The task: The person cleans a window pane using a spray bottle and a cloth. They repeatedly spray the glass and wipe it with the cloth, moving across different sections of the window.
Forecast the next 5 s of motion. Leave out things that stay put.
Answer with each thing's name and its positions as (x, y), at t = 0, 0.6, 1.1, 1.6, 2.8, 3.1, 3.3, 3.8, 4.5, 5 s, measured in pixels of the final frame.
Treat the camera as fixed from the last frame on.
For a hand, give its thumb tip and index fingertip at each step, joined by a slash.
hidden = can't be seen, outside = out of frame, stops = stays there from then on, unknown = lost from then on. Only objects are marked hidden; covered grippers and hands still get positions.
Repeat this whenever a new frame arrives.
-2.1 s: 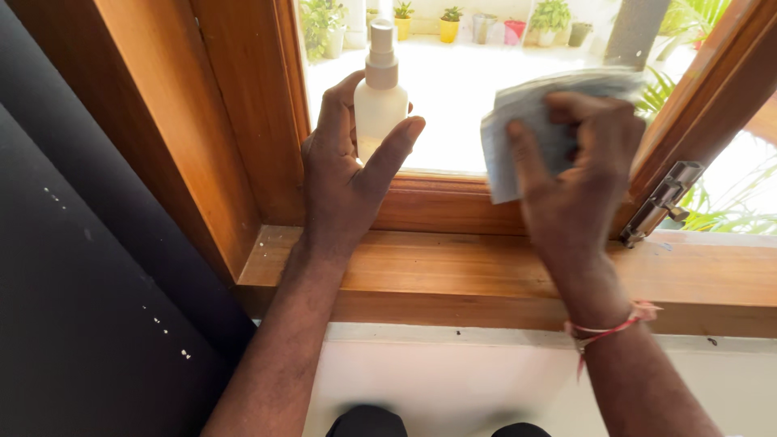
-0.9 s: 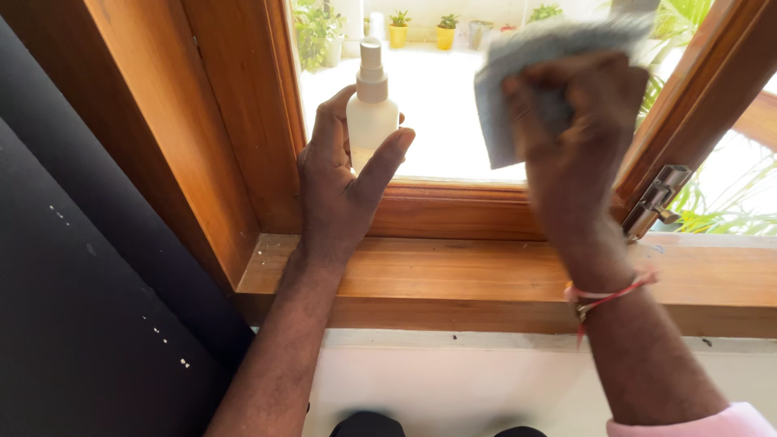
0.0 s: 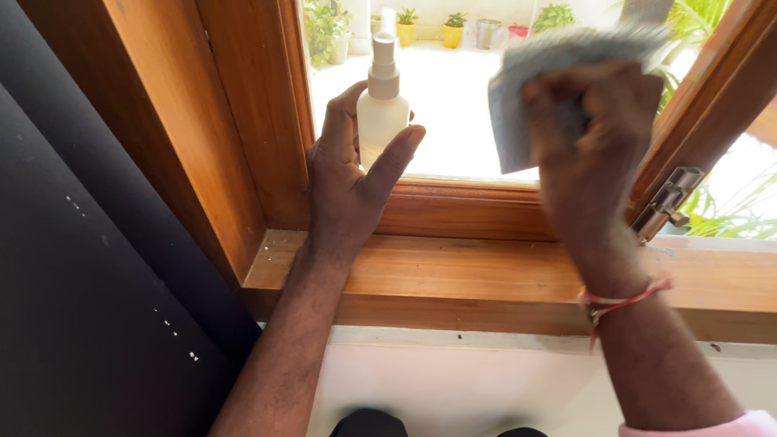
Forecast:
folded blue-grey cloth: (569, 96) (598, 92) (573, 88) (559, 84) (497, 118) (556, 108) (499, 114) (515, 108) (623, 104) (628, 88)
right hand: (541, 98)/(553, 104) (564, 87)/(577, 97) (539, 86)/(551, 96) (528, 89)/(538, 88) (465, 109)/(481, 120) (516, 100)/(533, 111) (473, 106)/(488, 119) (490, 100)/(504, 113) (587, 96)/(606, 104) (589, 89)/(603, 91)

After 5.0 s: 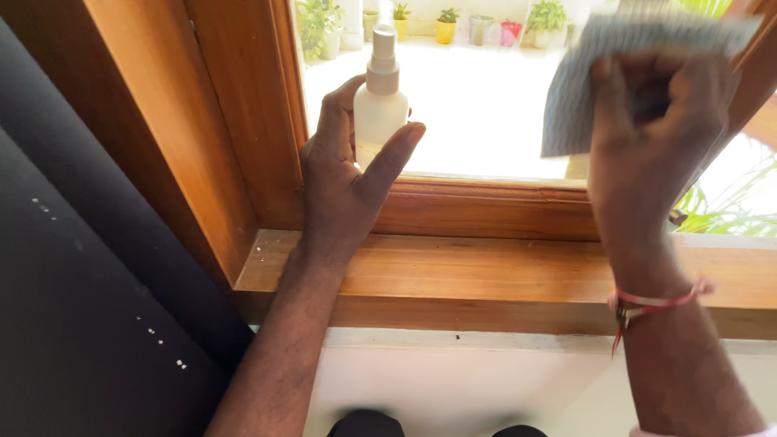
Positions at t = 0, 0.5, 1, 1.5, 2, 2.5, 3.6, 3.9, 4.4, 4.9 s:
small white spray bottle: (381, 107) (383, 109) (382, 109) (376, 110) (379, 113) (381, 109) (381, 109) (360, 106) (342, 109) (337, 119)
folded blue-grey cloth: (639, 83) (620, 119) (618, 117) (581, 130) (572, 132) (548, 126) (551, 61) (489, 110) (449, 109) (422, 113)
left hand: (416, 131)/(379, 84) (417, 131)/(384, 85) (418, 130)/(384, 83) (413, 132)/(378, 84) (414, 135)/(380, 91) (418, 130)/(383, 84) (415, 132)/(381, 85) (399, 124)/(355, 78) (382, 119)/(335, 78) (370, 133)/(337, 94)
right hand: (598, 83)/(613, 86) (584, 103)/(605, 109) (582, 95)/(598, 109) (548, 118)/(564, 123) (541, 123)/(558, 129) (504, 123)/(538, 101) (496, 63)/(522, 54) (447, 118)/(467, 99) (407, 122)/(422, 103) (383, 133)/(393, 112)

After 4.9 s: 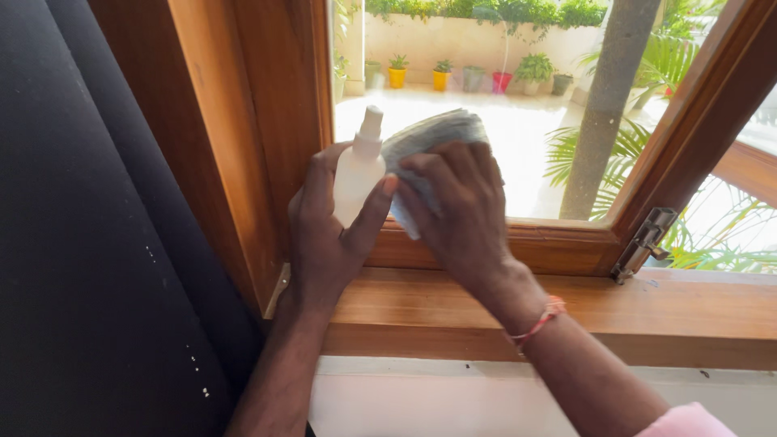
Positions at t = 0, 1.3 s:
small white spray bottle: (359, 170) (296, 181)
folded blue-grey cloth: (433, 165) (378, 112)
left hand: (388, 183)/(360, 149) (322, 188)/(295, 162)
right hand: (398, 182)/(409, 164) (350, 133)/(357, 108)

